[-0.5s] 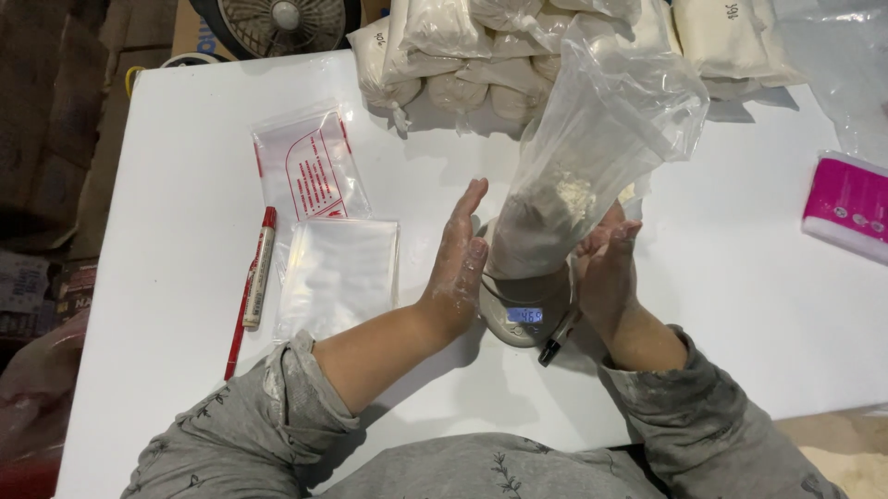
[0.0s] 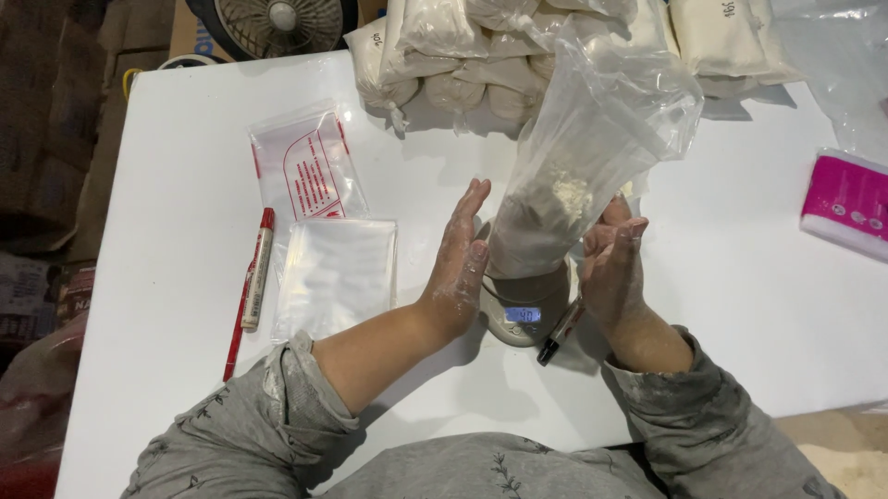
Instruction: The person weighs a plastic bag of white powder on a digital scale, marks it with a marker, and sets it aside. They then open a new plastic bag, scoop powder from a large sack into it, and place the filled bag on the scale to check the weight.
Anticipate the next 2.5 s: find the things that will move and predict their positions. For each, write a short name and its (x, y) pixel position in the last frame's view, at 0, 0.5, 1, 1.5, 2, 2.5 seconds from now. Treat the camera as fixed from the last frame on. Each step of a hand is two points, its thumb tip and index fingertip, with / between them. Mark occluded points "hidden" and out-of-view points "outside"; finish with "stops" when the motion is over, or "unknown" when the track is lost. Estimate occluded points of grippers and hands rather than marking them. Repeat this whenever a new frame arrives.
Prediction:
left hand: (476, 244)/(485, 185) (480, 242)/(494, 189) (483, 244)/(498, 192) (496, 278)/(495, 189) (574, 458)/(615, 342) outside
right hand: (636, 235)/(607, 204) (632, 228)/(588, 187) (635, 222)/(589, 176) (635, 235)/(605, 181) (781, 341)/(703, 239) outside

